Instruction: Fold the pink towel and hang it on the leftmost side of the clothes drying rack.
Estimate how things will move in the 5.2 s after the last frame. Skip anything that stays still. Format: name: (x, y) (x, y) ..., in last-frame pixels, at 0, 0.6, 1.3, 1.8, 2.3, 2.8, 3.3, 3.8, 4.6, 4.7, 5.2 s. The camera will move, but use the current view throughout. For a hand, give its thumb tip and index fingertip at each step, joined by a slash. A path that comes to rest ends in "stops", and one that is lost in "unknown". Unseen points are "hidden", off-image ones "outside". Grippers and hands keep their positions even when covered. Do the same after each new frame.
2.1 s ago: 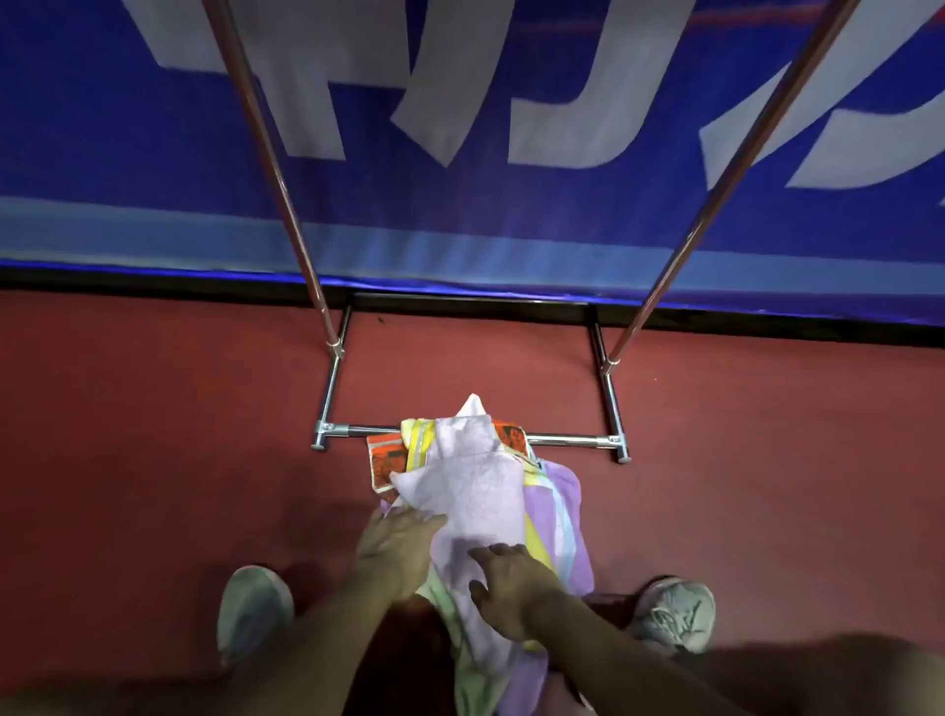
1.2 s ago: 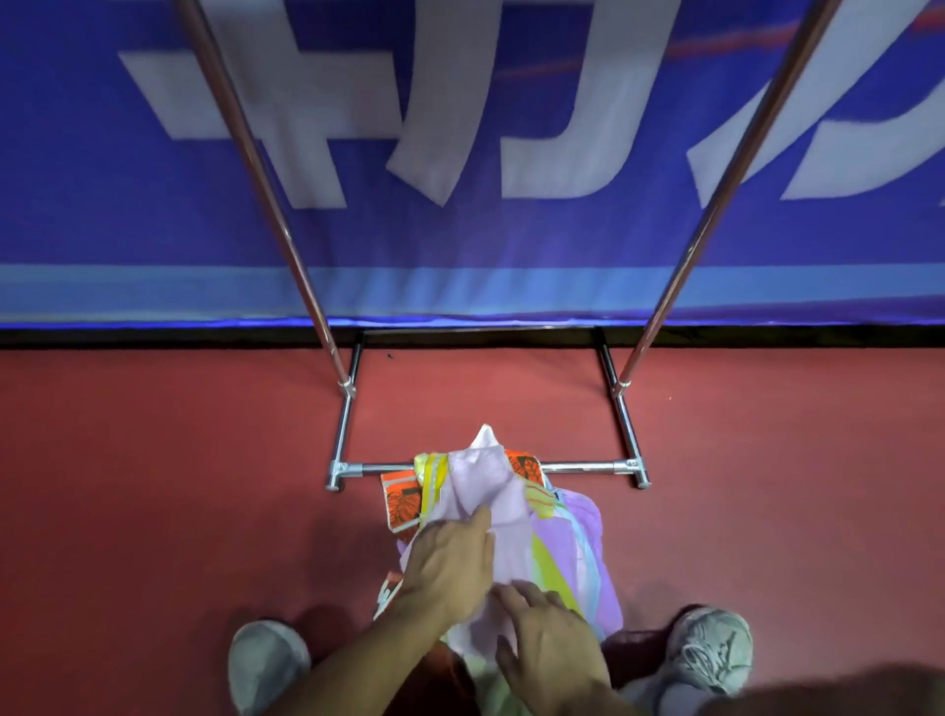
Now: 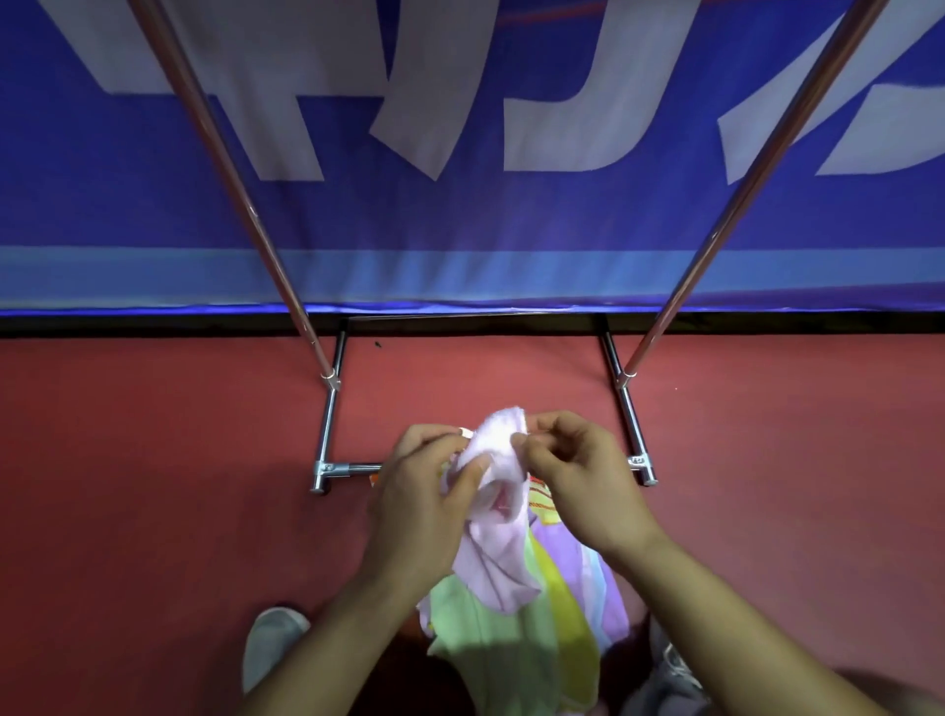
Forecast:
pink towel: (495, 517) (499, 515) (504, 520) (455, 495) (489, 505) (522, 522) (510, 508) (506, 527) (510, 509) (513, 510) (584, 481)
left hand: (481, 457)/(478, 454) (511, 437)/(473, 397) (502, 421)/(503, 421) (372, 382)/(379, 381) (406, 435)/(404, 438) (526, 455)/(543, 430) (479, 466)/(492, 414) (498, 494)/(512, 417) (499, 448)/(501, 438) (502, 445)/(503, 439) (582, 259)/(587, 259)
right hand: (516, 439)/(520, 444) (539, 434)/(532, 438) (510, 481)/(516, 438) (499, 500)/(515, 498) (560, 461)/(578, 478) (545, 442)/(546, 440) (538, 467)/(529, 443) (542, 502)/(512, 485) (580, 477)/(575, 474) (583, 471)/(580, 472) (865, 273)/(831, 281)

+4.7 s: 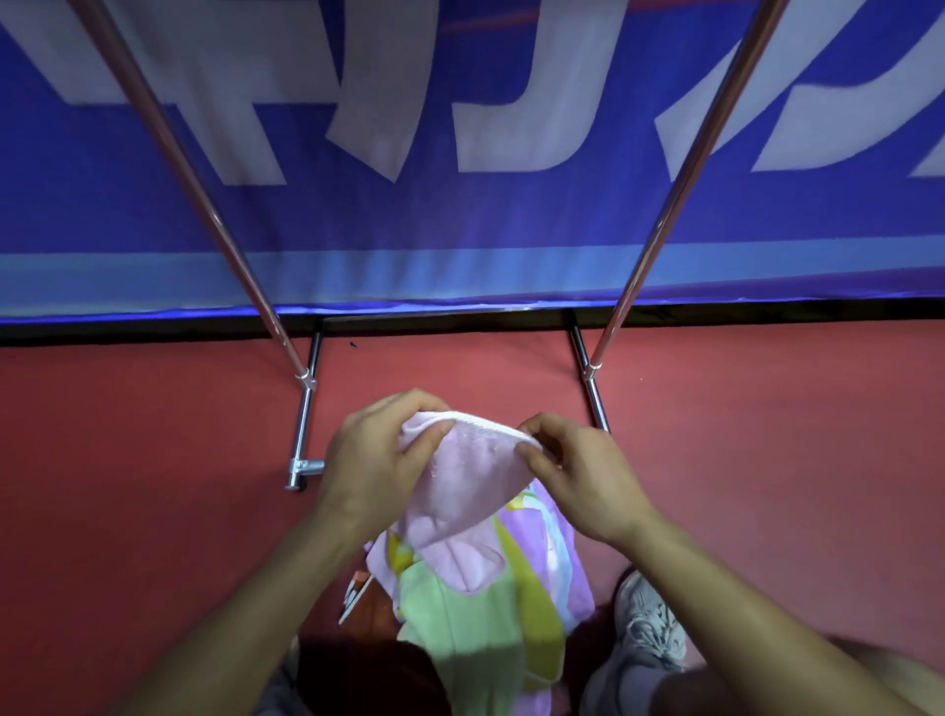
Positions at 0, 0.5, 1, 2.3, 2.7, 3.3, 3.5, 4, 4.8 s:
pink towel: (462, 487) (477, 390) (471, 287) (456, 337) (475, 334) (502, 318) (478, 352) (443, 375) (388, 294)
left hand: (443, 424)/(444, 418) (416, 237)/(416, 236) unknown
right hand: (523, 447)/(521, 448) (655, 245)/(642, 254) unknown

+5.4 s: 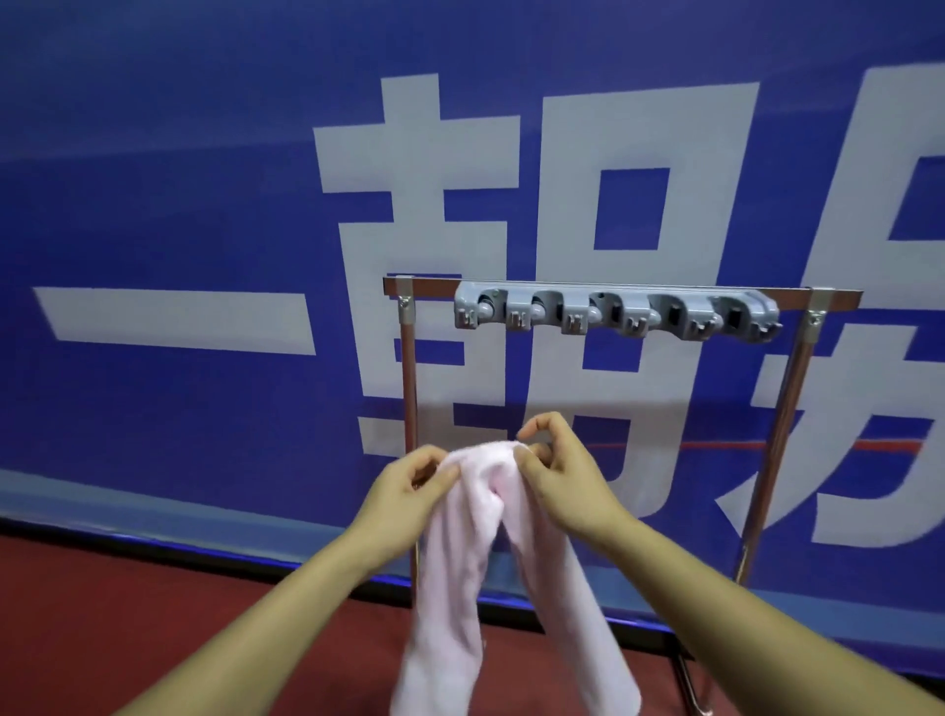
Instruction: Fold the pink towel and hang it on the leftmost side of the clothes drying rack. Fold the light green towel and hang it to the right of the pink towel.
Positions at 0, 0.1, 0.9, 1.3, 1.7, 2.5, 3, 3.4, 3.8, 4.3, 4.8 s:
pink towel: (475, 509) (469, 477) (446, 383) (469, 425) (489, 538) stops
left hand: (459, 467)/(461, 480) (452, 414)/(462, 423) (444, 312)/(439, 326) (449, 309)/(460, 300) (443, 378)/(444, 348) outside outside outside outside outside outside
right hand: (521, 448)/(521, 438) (509, 413)/(517, 407) (488, 303)/(481, 296) (479, 330)/(469, 306) (476, 379)/(477, 350) outside outside outside outside outside outside

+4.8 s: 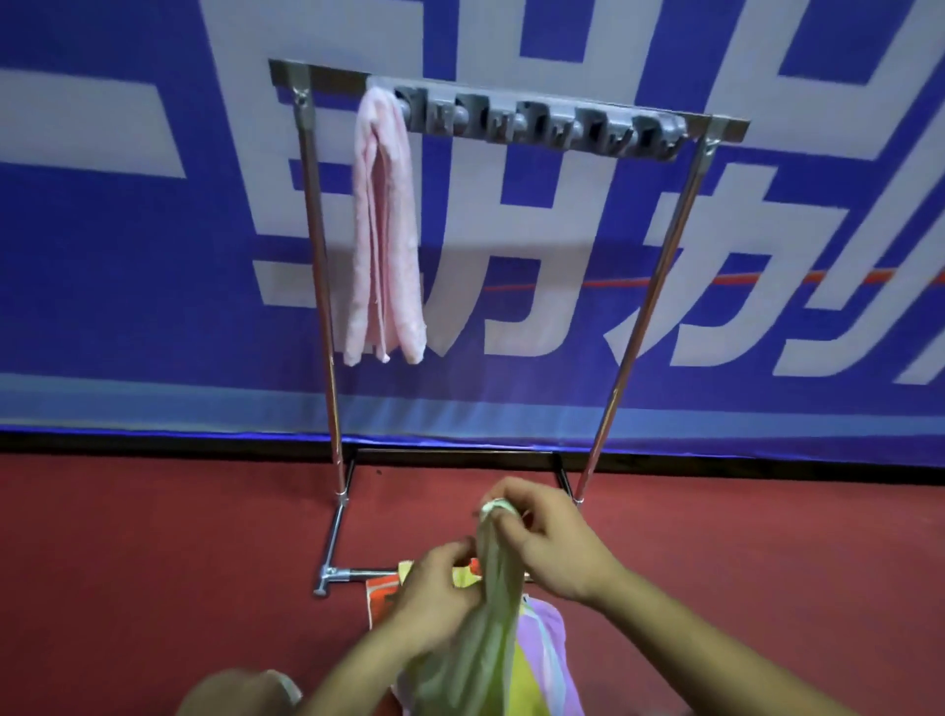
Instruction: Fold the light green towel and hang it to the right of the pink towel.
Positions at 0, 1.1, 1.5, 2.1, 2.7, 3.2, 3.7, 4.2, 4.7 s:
light green towel: (484, 627) (506, 547) (489, 541) (491, 561) (493, 552) (497, 547) (517, 517) (580, 396) (607, 380)
left hand: (496, 590)/(503, 560) (483, 551)/(469, 553) (445, 497)/(439, 507) (494, 550)/(499, 543) (478, 531)/(482, 508) (465, 519)/(467, 520) (457, 460)/(461, 466) (473, 308)/(480, 313) (506, 210)/(510, 221)
right hand: (501, 515)/(483, 523) (541, 512)/(533, 507) (539, 539)/(541, 545) (500, 542)/(500, 554) (513, 542)/(496, 534) (513, 546)/(509, 538) (545, 491)/(551, 495) (610, 323)/(605, 331) (661, 232)/(653, 250)

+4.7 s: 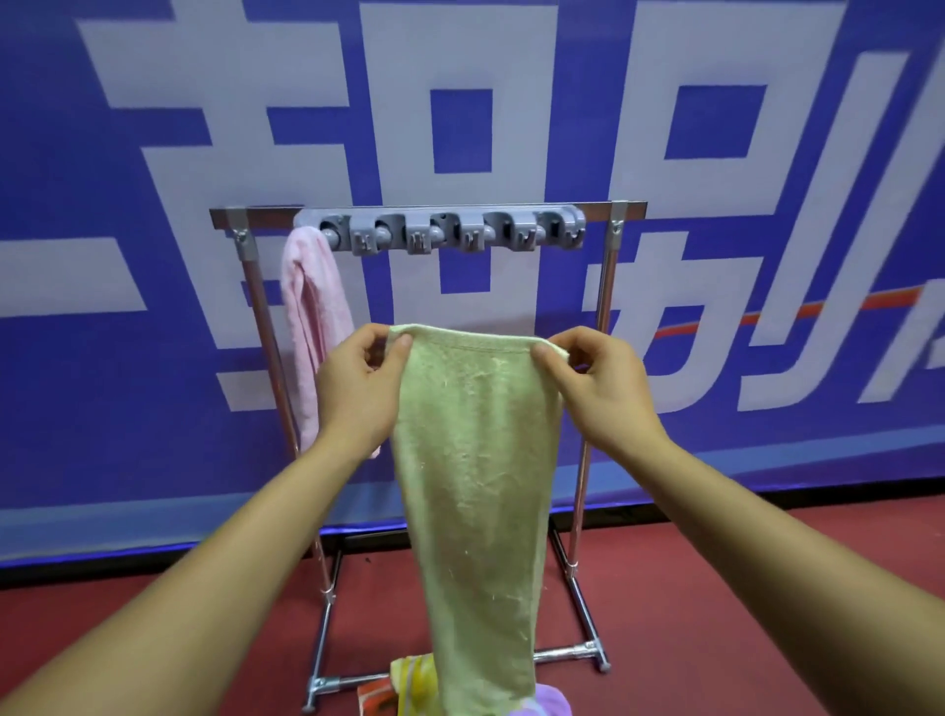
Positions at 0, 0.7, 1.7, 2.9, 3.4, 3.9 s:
light green towel: (475, 509) (477, 529) (495, 501) (471, 509) (450, 550) (424, 475)
left hand: (405, 336)/(411, 344) (486, 376)/(491, 379) (472, 477)/(484, 481) (439, 506)/(437, 518) (455, 473)/(452, 478) (360, 448)/(373, 455)
right hand: (541, 342)/(539, 356) (491, 371)/(495, 382) (528, 303)/(514, 303) (526, 405)/(525, 405) (464, 479)/(456, 461) (424, 396)/(414, 391)

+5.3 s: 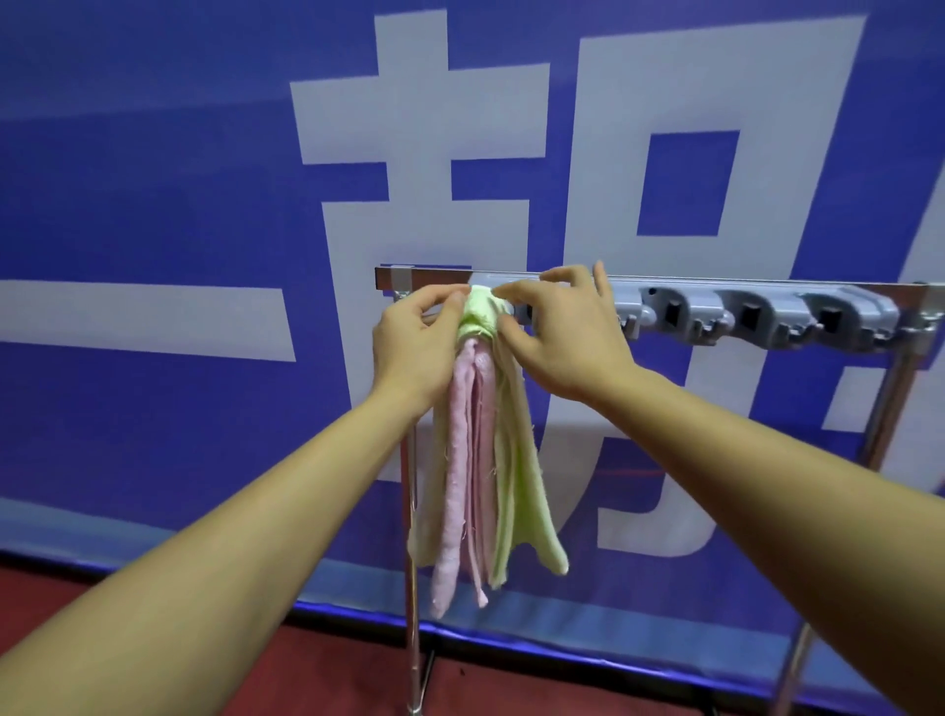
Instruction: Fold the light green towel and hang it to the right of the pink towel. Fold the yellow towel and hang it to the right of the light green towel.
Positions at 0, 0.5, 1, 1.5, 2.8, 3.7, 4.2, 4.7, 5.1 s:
light green towel: (509, 413) (505, 437) stops
left hand: (451, 292)/(465, 284) (468, 428)/(481, 405) outside outside outside outside outside outside outside
right hand: (500, 310)/(493, 292) (545, 449)/(523, 398) outside outside outside outside outside outside outside

